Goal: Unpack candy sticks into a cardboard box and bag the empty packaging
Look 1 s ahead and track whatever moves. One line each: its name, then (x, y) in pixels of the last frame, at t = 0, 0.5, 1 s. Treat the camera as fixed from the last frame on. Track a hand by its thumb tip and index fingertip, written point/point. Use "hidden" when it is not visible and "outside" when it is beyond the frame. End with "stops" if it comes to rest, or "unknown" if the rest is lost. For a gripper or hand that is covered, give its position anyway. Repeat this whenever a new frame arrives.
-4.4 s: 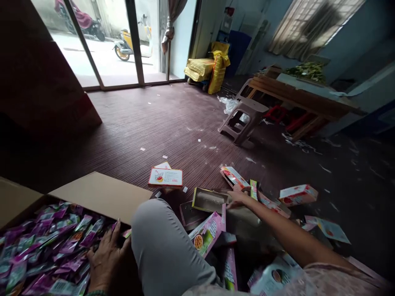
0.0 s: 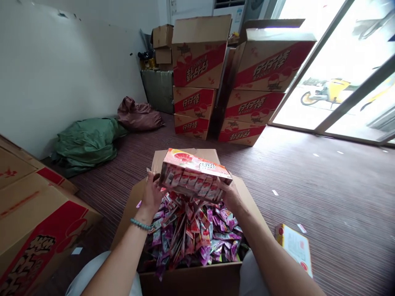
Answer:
clear candy box with orange-red fruit label: (194, 174) (196, 173) (187, 173)
left hand: (153, 170)/(165, 168) (160, 174)/(170, 167) (160, 174)/(165, 168)

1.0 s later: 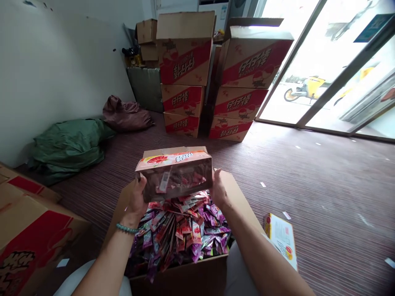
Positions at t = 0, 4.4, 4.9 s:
clear candy box with orange-red fruit label: (175, 173) outside hidden
clear candy box with pink and yellow grapefruit label: (281, 239) (286, 241) (307, 203)
left hand: (146, 175)/(153, 168) (224, 247)/(214, 223) (241, 242)/(225, 219)
right hand: (221, 168)/(203, 160) (267, 246)/(292, 249) (305, 216)/(292, 212)

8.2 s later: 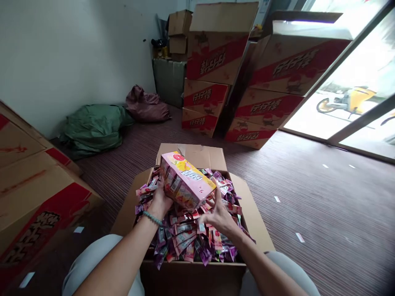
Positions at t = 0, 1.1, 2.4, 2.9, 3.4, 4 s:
clear candy box with pink and yellow grapefruit label: (187, 180) (209, 171) (196, 167) (193, 162) (167, 152) (135, 139)
left hand: (168, 180)/(173, 174) (162, 161)/(174, 157) (170, 170)/(173, 161) (156, 167)/(164, 159) unknown
right hand: (201, 212)/(208, 178) (252, 173)/(228, 164) unknown

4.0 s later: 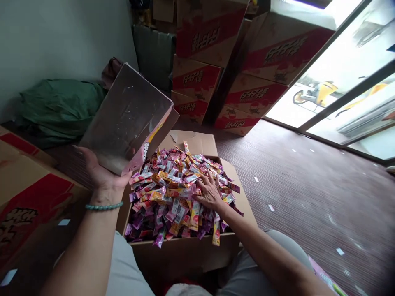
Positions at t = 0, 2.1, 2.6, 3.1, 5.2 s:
clear candy box with pink and yellow grapefruit label: (128, 120) (130, 130) (129, 124) (138, 130) hidden
left hand: (77, 139)/(106, 132) (91, 145)/(111, 139) (90, 139)/(116, 130) (102, 141)/(121, 136) (173, 252)/(173, 215)
right hand: (193, 194)/(195, 185) (169, 165)/(170, 160) (210, 170)/(210, 161) unknown

